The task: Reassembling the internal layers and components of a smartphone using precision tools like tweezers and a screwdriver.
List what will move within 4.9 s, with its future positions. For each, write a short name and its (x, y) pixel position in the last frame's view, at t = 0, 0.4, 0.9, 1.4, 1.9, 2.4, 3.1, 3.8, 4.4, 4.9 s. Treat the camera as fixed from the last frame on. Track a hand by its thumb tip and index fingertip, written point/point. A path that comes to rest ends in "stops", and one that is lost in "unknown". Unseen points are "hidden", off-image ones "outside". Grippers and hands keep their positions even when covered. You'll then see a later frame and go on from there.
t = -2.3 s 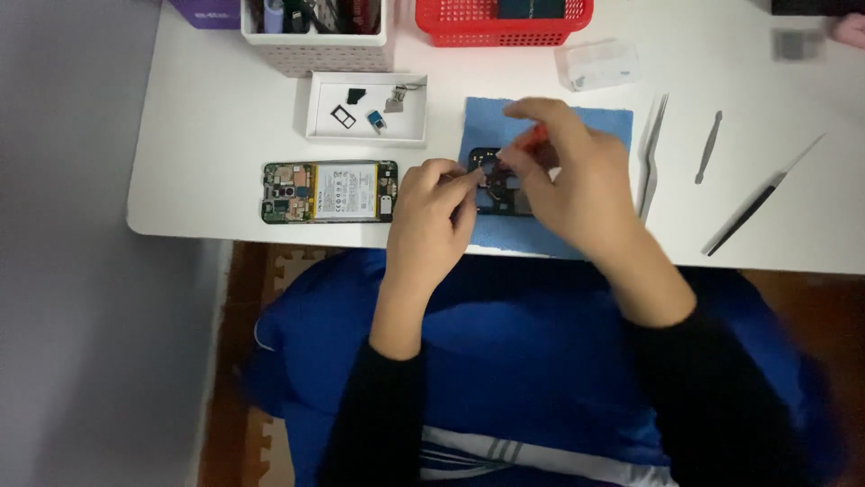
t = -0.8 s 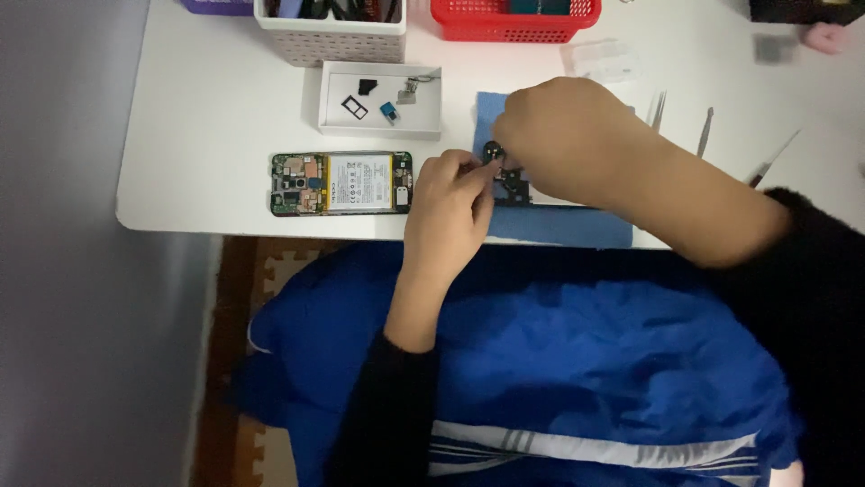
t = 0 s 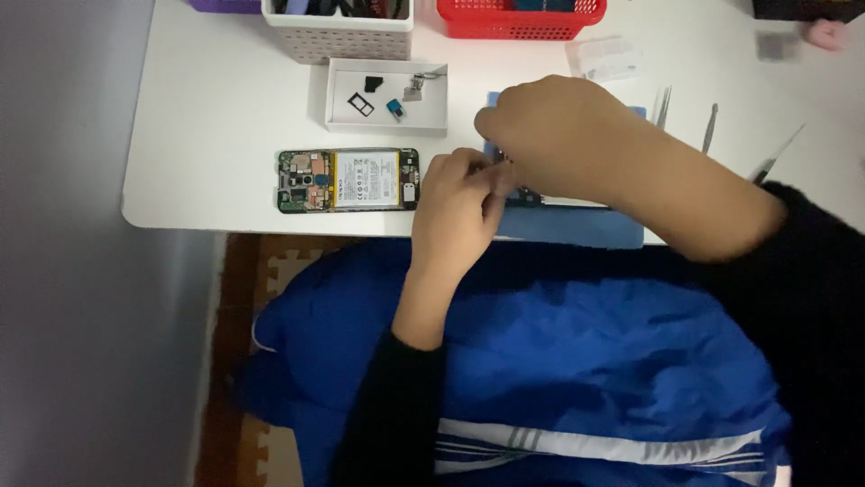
red precision screwdriver: hidden hidden hidden hidden hidden hidden hidden (727, 136) (671, 160) (687, 151)
left hand: (491, 187)/(506, 174) (494, 185)/(507, 164) (494, 185)/(510, 162) (493, 185)/(509, 163) (496, 181)/(509, 163) (498, 181)/(512, 162) (499, 180)/(510, 166) (503, 180)/(513, 162) (508, 182)/(514, 162) (390, 107)/(390, 89)
right hand: (517, 157)/(532, 154) (558, 128)/(565, 156) (518, 146)/(552, 145) (531, 144)/(555, 148) (536, 151)/(541, 148) (538, 141)/(543, 145) (543, 133)/(539, 145) (745, 157)/(742, 138) (674, 168)/(668, 182) (684, 174)/(692, 151)

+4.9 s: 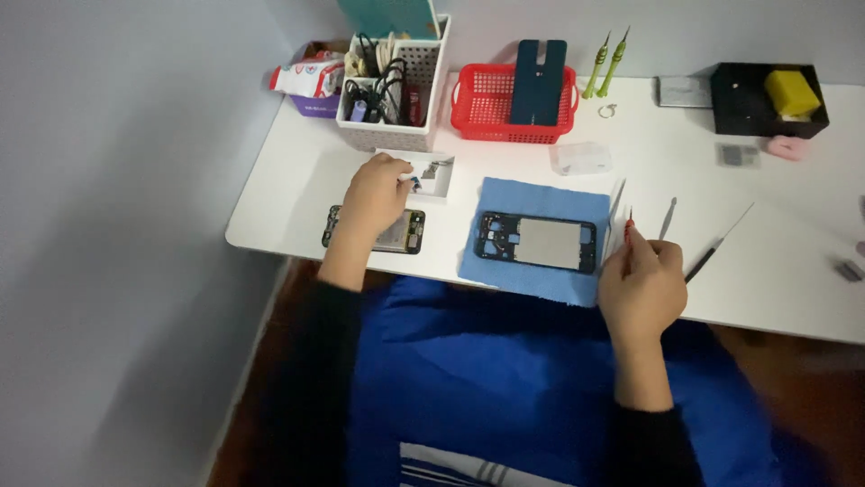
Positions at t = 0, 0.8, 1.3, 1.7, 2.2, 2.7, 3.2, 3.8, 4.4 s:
small blue camera module: (415, 183) (447, 211) (471, 232) (472, 231) (474, 232) (467, 232) (452, 236) stops
left hand: (406, 181)/(408, 169) (419, 185)/(420, 174) (467, 238)/(472, 228) (467, 230)/(471, 224) (467, 229)/(471, 223) (461, 229)/(464, 224) (418, 185)/(420, 173) (442, 171)/(444, 170) (445, 172)/(448, 169)

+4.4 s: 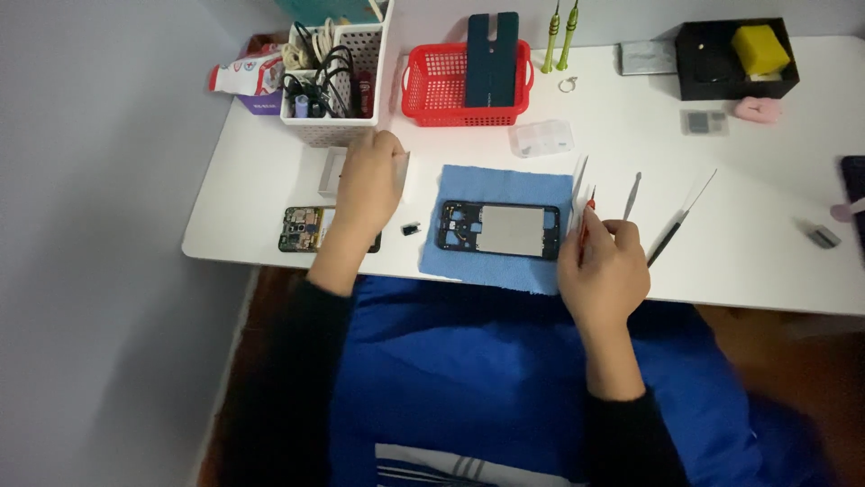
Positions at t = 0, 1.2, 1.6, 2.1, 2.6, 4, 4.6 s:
left hand: (395, 162)/(398, 159) (438, 220)/(449, 221) (437, 214)/(450, 215) (446, 232)/(447, 222) (442, 231)/(447, 220) (440, 224)/(437, 217) (437, 218)/(443, 213)

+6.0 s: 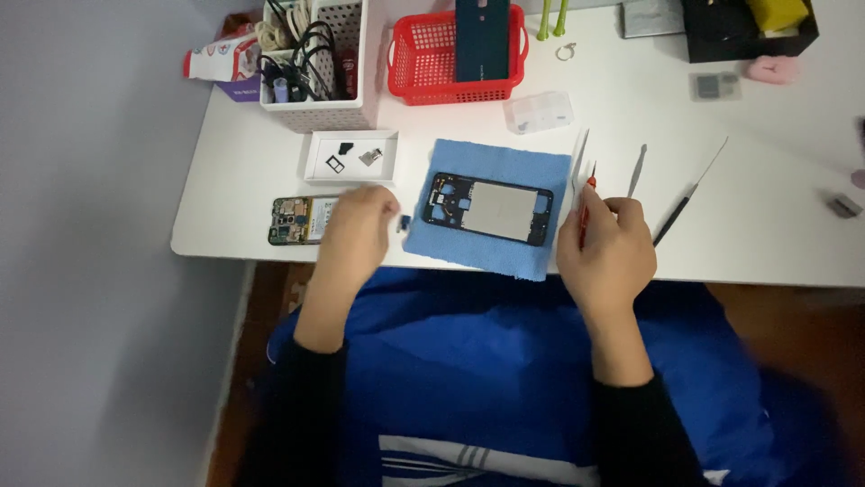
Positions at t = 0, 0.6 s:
left hand: (389, 213)/(395, 212) (406, 228)/(408, 217)

